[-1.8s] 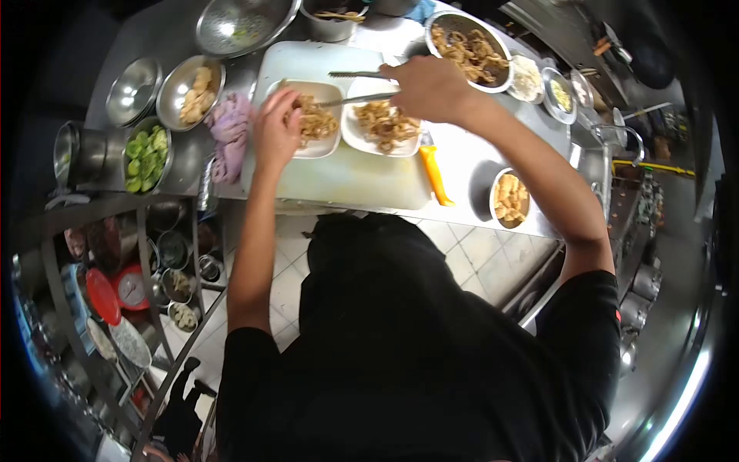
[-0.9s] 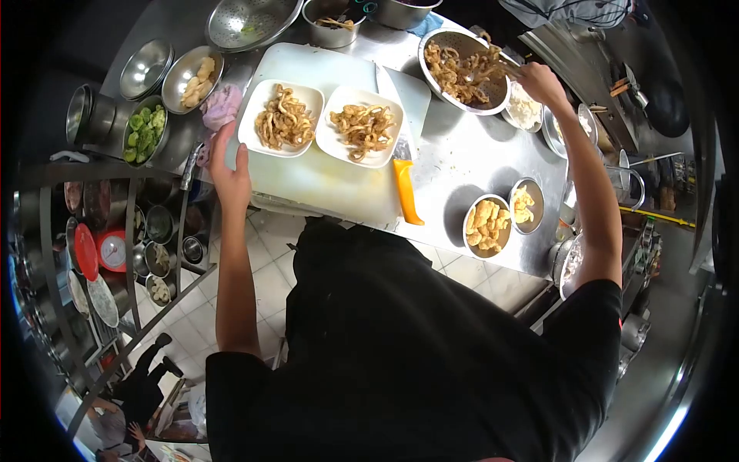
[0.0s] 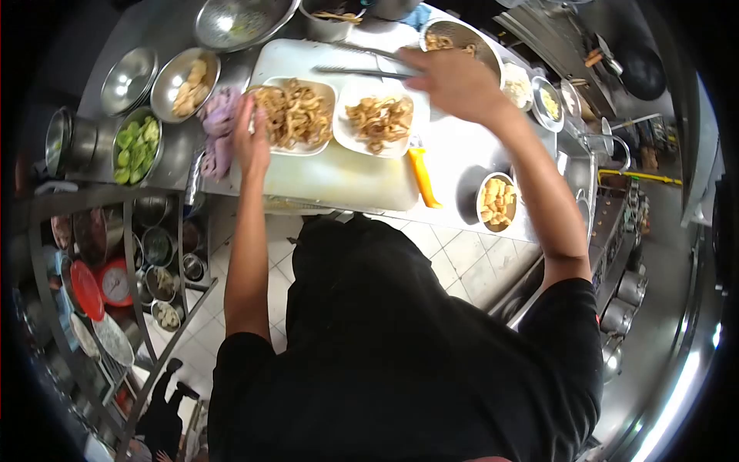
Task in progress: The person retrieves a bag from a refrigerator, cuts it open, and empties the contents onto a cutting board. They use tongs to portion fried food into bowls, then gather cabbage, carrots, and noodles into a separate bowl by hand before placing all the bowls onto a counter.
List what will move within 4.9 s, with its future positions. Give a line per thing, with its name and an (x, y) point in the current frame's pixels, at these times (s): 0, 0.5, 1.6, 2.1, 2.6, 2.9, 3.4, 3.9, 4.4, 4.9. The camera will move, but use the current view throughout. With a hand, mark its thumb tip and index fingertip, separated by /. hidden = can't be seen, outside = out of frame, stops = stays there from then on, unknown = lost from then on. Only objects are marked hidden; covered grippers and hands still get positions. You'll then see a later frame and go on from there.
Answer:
metal tongs: (372, 62) (474, 68) (454, 119) (479, 72) (498, 78) (413, 117) (478, 57) (510, 54) (428, 106) (449, 104)
left hand: (261, 105)/(251, 91) (261, 93)/(255, 83) (378, 137)/(379, 104) (378, 151)/(372, 115) (364, 108)/(351, 71) (382, 107)/(386, 82) (386, 99)/(387, 72) (426, 103)/(438, 83) (374, 86)/(375, 72) (402, 79)/(398, 73)
right hand: (416, 79)/(409, 50) (494, 73)/(489, 70) (487, 129)/(478, 104) (496, 76)/(497, 74) (523, 93)/(512, 78) (444, 130)/(443, 119) (485, 61)/(494, 64) (521, 66)/(519, 60) (463, 121)/(454, 105) (474, 119)/(471, 98)

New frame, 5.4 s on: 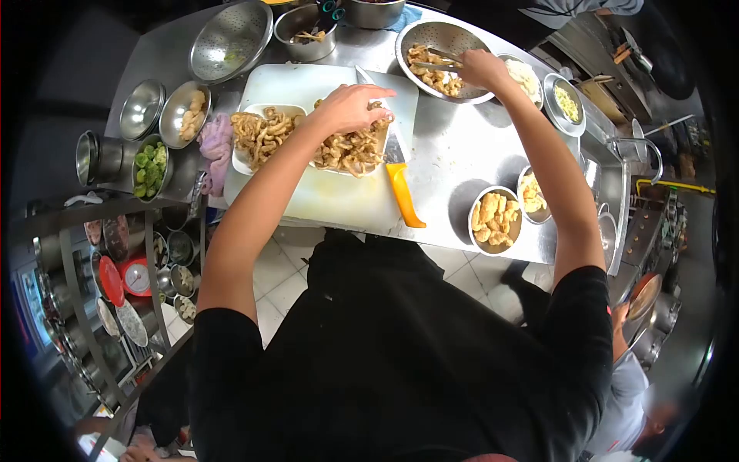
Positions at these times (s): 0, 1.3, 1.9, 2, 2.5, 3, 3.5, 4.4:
metal tongs: (443, 61) (459, 74) (441, 60) (389, 73) (309, 115) (458, 85) (464, 66) (479, 66)
left hand: (385, 110)/(389, 93) (331, 120)/(332, 93) (219, 140)/(210, 117) (214, 140)/(208, 118) (260, 122)/(269, 109) (273, 94)/(280, 77) (210, 132)/(213, 111) (337, 68)/(346, 47)
right hand: (466, 68)/(468, 64) (480, 85)/(479, 72) (466, 73)/(461, 56) (420, 84)/(410, 64) (342, 117)/(337, 92) (475, 86)/(481, 90) (482, 73)/(471, 65) (487, 69)/(500, 80)

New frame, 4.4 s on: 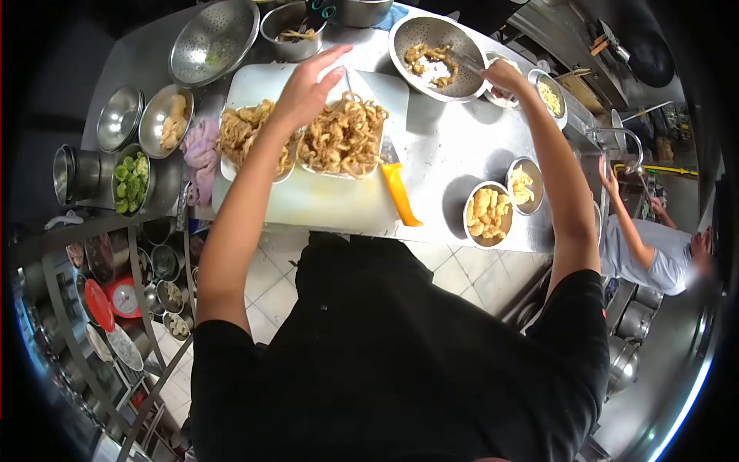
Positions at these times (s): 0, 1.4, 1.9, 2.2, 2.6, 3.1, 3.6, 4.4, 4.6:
metal tongs: (470, 65) (457, 61) (287, 134) (435, 50) (459, 73) (445, 75) (378, 157) (301, 18) (306, 20)
left hand: (340, 68)/(346, 46) (193, 150)/(191, 125) unknown
right hand: (479, 68)/(490, 79) (458, 63)/(458, 57) (300, 145)/(296, 123) (437, 66)/(441, 52) (483, 73)/(487, 77) (467, 76)/(465, 73) (403, 183)/(403, 158) (309, 12)/(308, 5) (392, 103)/(383, 92)

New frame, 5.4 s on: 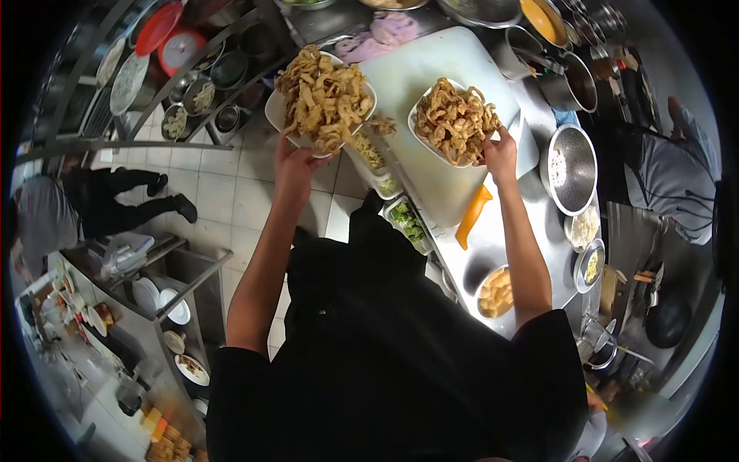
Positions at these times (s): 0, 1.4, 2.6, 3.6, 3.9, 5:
white square dish: (321, 104) (128, 306) (142, 367) stops
white square dish: (454, 122) (170, 261) (121, 331) stops
left hand: (312, 144)/(303, 116) (145, 321)/(137, 312) (120, 353)/(116, 356) (149, 387)/(145, 391) (201, 338)/(203, 332) (245, 187)/(252, 184)
right hand: (483, 139)/(488, 123) (171, 240)/(163, 232) (116, 317)/(113, 313) (134, 289)/(134, 281) (267, 269)/(275, 268) (566, 200)/(560, 211)

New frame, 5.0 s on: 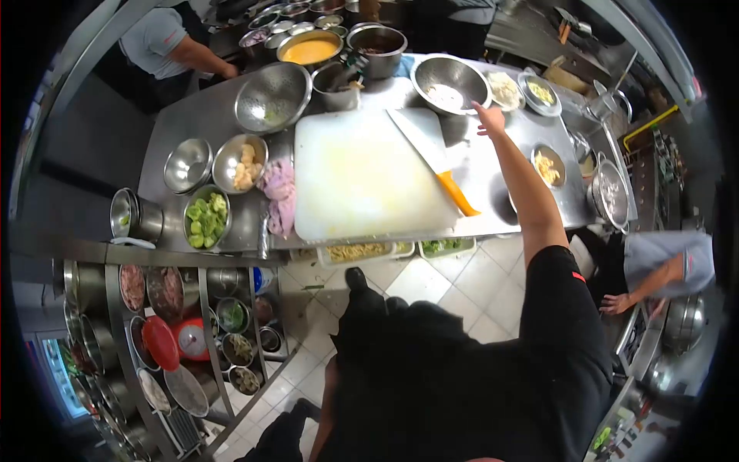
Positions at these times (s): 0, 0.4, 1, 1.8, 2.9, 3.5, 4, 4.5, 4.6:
perforated steel colander: (450, 84) (432, 77) (424, 67) (385, 89) hidden hidden hidden hidden hidden
steel mixing bowl: (188, 164) (188, 164) (188, 164) (188, 164) hidden (359, 335) (377, 275) (376, 228) (376, 221)
handful of chopped cabbage: hidden hidden hidden hidden hidden (361, 264) (371, 233) (379, 228) (379, 229)
white plastic cabbage basket: (402, 248) hidden hidden hidden hidden (363, 265) (370, 249) stops
left hand: (339, 356)/(340, 350) (312, 339)/(311, 331) (328, 310)/(329, 303) (337, 335)/(339, 332) (235, 333)/(223, 319) (352, 353)/(351, 348) (360, 298)/(351, 295) (362, 263)/(350, 267) (364, 256)/(354, 259)
right hand: (475, 104)/(482, 112) (466, 85)/(473, 91) (446, 53)/(444, 53) (278, 107)/(273, 102) (178, 166)/(178, 158) (381, 282)/(379, 269) (376, 245)/(366, 234) (380, 229)/(378, 220) (378, 228)/(377, 221)

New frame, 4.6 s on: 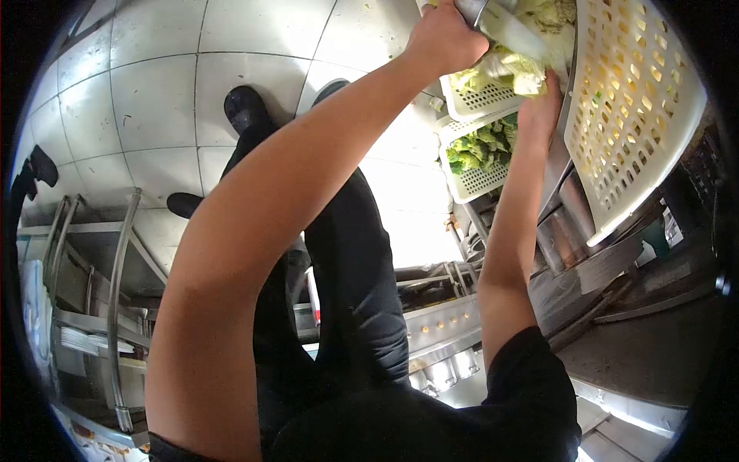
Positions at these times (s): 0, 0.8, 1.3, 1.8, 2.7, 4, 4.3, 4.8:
steel mixing bowl: (473, 12) (440, 34) (424, 62) (389, 94) (359, 70) (460, 208) (465, 237) (136, 443)
handful of chopped cabbage: (517, 49) (449, 27) (458, 96) (415, 163) (367, 94) (487, 272) (482, 315) hidden
handful of shredded carrots: hidden hidden hidden (565, 380) hidden (550, 304) outside hidden
left hand: (490, 34)/outside (424, 49)/(423, 26) (389, 138)/(411, 66) (341, 188)/(350, 126) (341, 133)/(339, 97) (462, 288)/(467, 255) (453, 333)/(463, 288) unknown
right hand: (540, 61)/(544, 54) (472, 46)/(486, 17) (469, 186)/(493, 162) (449, 248)/(490, 229) (509, 118)/(502, 112) (552, 278)/(558, 275) (507, 357)/(520, 352) unknown

